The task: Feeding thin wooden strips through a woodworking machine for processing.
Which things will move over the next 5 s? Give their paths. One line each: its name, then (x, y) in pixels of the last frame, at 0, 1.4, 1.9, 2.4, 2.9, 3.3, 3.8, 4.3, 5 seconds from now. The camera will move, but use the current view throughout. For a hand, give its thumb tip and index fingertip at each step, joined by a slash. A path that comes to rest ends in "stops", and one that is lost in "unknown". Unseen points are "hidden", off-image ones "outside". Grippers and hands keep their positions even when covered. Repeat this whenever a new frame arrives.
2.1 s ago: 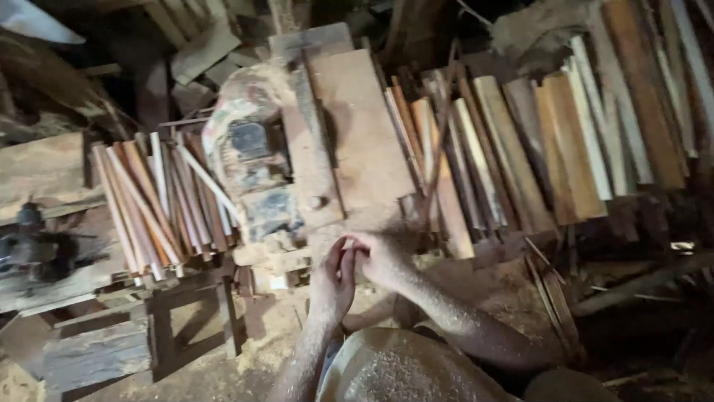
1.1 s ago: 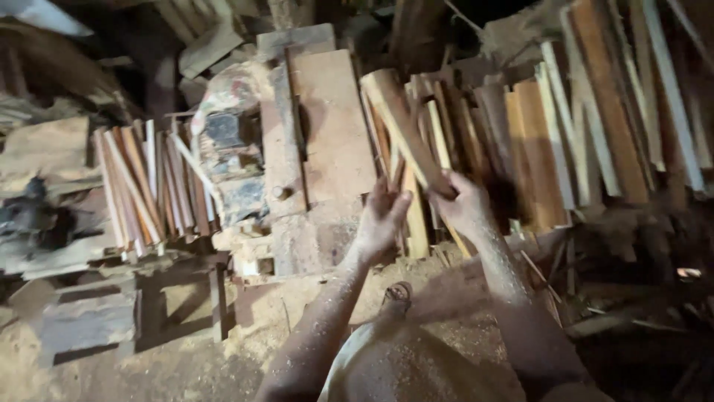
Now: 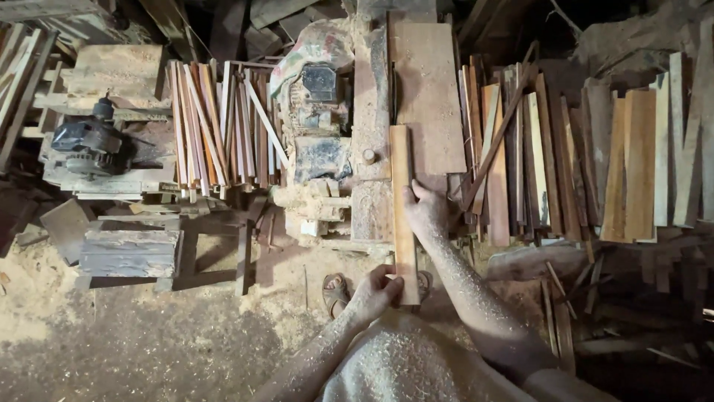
light wooden board: (404, 214) (403, 189) (404, 168) (403, 148) (403, 123) (406, 188) (456, 144) (413, 218) (407, 204)
left hand: (400, 279)/(401, 273) (401, 279)/(397, 243) (409, 262)/(401, 214) (406, 240)/(399, 193) (407, 214)/(404, 168) (403, 262)/(393, 259) (403, 205)/(392, 171) (414, 277)/(407, 282) (413, 266)/(399, 236)
right hand: (407, 186)/(413, 181) (399, 171)/(406, 165) (400, 154)/(406, 148) (403, 171)/(409, 167) (399, 146)/(406, 143) (408, 214)/(412, 211) (421, 158)/(445, 182) (407, 190)/(416, 189) (402, 179)/(408, 175)

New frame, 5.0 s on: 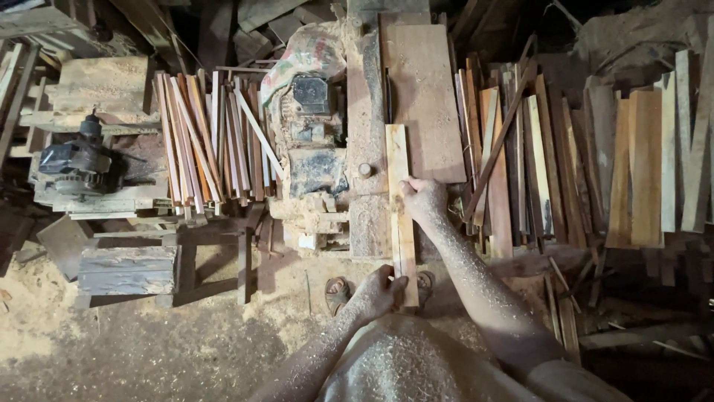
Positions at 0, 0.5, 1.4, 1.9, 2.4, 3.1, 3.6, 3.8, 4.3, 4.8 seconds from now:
light wooden board: (402, 214) (400, 197) (396, 152) (395, 135) (397, 129) (407, 210) (454, 202) (464, 178) (408, 217) (395, 209)
thin yellowish wooden strip: hidden hidden hidden hidden hidden hidden (428, 200) (437, 161) (447, 132) (447, 132)
left hand: (411, 275)/(396, 245) (409, 297)/(402, 239) (401, 243)/(397, 190) (407, 222)/(396, 169) (421, 184)/(384, 168) (417, 268)/(411, 275) (431, 283)/(427, 289) (446, 230)/(435, 236) (416, 275)/(412, 272) (406, 279)/(393, 258)
right hand: (396, 185)/(403, 180) (396, 172)/(398, 168) (395, 168)/(402, 163) (394, 150)/(400, 146) (398, 150)/(404, 146) (408, 233)/(419, 225) (446, 219)/(457, 215) (458, 202)/(468, 196) (399, 205)/(409, 199) (383, 195)/(393, 200)

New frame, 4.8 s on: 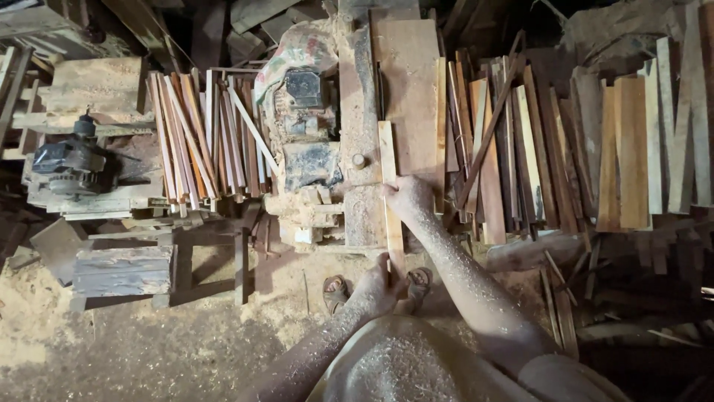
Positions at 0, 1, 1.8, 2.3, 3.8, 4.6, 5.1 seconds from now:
light wooden board: (392, 203) (388, 164) (385, 127) (385, 141) (392, 206) (388, 170) (386, 144)
left hand: (404, 273)/(391, 252) (405, 258)/(392, 202) (397, 215)/(388, 166) (401, 230)/(390, 190) (400, 290)/(385, 253) (405, 266)/(392, 208) (401, 233)/(390, 182)
right hand: (379, 189)/(390, 194) (389, 183)/(394, 181) (387, 153)/(392, 153) (388, 172)/(392, 172) (387, 186)/(394, 181) (381, 150)/(389, 148) (387, 169)/(395, 166)

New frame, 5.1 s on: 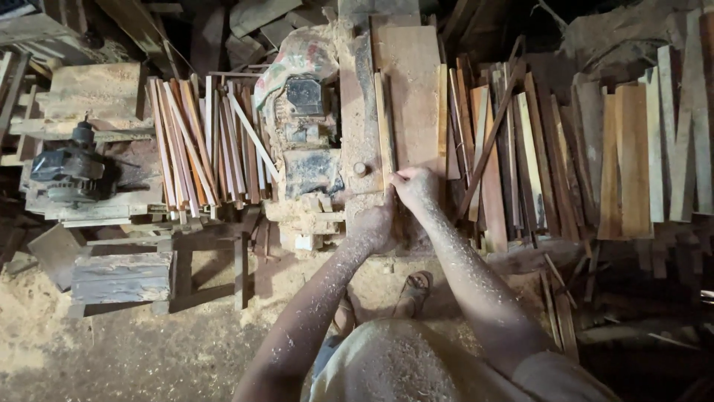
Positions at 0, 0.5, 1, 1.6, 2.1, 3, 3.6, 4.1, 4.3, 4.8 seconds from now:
light wooden board: (386, 151) (384, 129) (391, 228) (409, 198) (388, 208) (386, 172) (381, 130) (392, 233) (406, 234) (393, 217)
tan wooden offcut strip: hidden hidden (399, 229) (471, 149) stops
left hand: (401, 240)/(389, 189) (396, 210)/(389, 166) (398, 298)/(394, 301) (434, 263)/(417, 260) (403, 300)/(381, 270) (401, 267)/(388, 213) (394, 210)/(385, 172) (400, 298)/(392, 310) (392, 261)/(411, 257) (412, 279)/(405, 280)
right hand: (387, 176)/(395, 173) (385, 153)/(391, 151) (395, 259)/(399, 260) (415, 175)/(423, 170) (380, 184)/(386, 178) (383, 199)/(388, 193) (382, 157)/(386, 154) (403, 250)/(395, 230) (409, 224)/(404, 221) (387, 206)/(391, 197)

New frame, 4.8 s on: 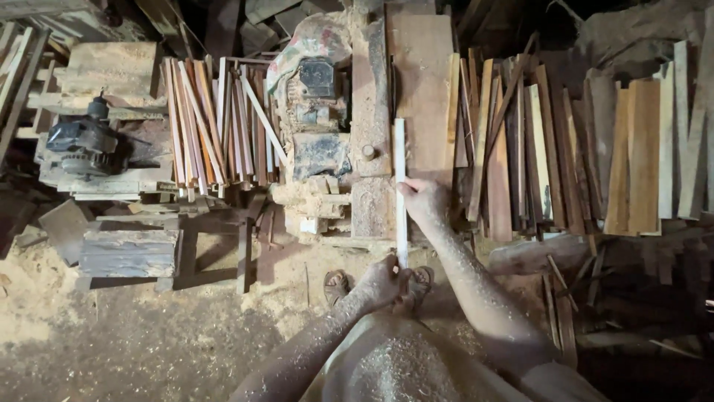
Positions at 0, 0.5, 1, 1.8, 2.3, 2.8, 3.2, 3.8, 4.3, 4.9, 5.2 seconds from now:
light wooden board: (400, 201) (398, 189) (396, 168) (395, 121) (396, 151) (417, 180) (431, 134) (442, 125) stops
thin yellowish wooden strip: (452, 121) (452, 121) (452, 121) (452, 121) (452, 121) (452, 121) (452, 121) (444, 150) (429, 175) (400, 197) (398, 189)
thin white wood sliver: hidden hidden hidden hidden hidden (442, 174) (476, 123) (475, 133) stops
left hand: (416, 265)/(409, 266) (417, 286)/(403, 250) (406, 265)/(397, 211) (404, 200)/(401, 167) (417, 227)/(404, 201) (420, 260)/(416, 259) (439, 210)/(426, 201) (444, 237)/(433, 232) (451, 250)/(433, 242) (419, 287)/(399, 252) (414, 293)/(400, 245)
right hand: (395, 188)/(400, 180) (392, 175)/(397, 168) (390, 151)/(395, 146) (395, 152)/(399, 150) (399, 190)/(405, 191) (433, 211)/(440, 209) (438, 174)/(445, 175) (435, 186)/(441, 192) (418, 167)/(430, 157) (392, 188)/(398, 186) (390, 181)/(396, 184)

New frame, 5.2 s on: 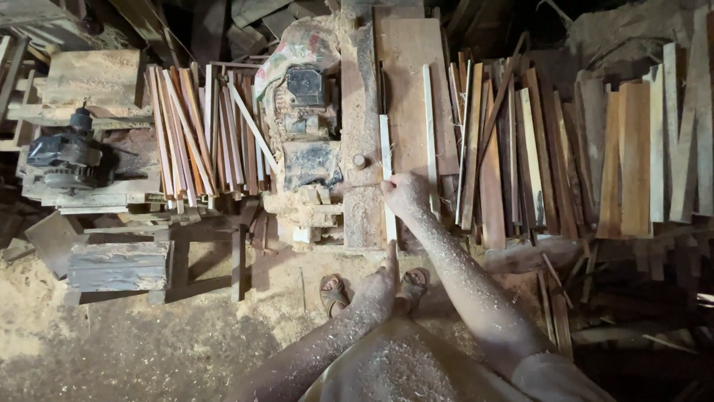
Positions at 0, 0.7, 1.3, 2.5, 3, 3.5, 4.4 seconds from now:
thin yellowish wooden strip: (388, 195) (387, 157) (383, 126) (403, 209) (389, 199) (387, 169) (384, 119)
left hand: (407, 301)/(392, 253) (402, 251)/(391, 201) (397, 209)/(385, 165) (409, 272)/(405, 271) (408, 288)/(396, 253) (396, 270)/(392, 215) (394, 198)/(385, 156)
right hand: (380, 187)/(387, 190) (390, 192)/(393, 189) (386, 156)/(388, 154) (392, 200)/(397, 195) (382, 187)/(384, 184) (381, 156)/(386, 153) (388, 148)/(390, 148)

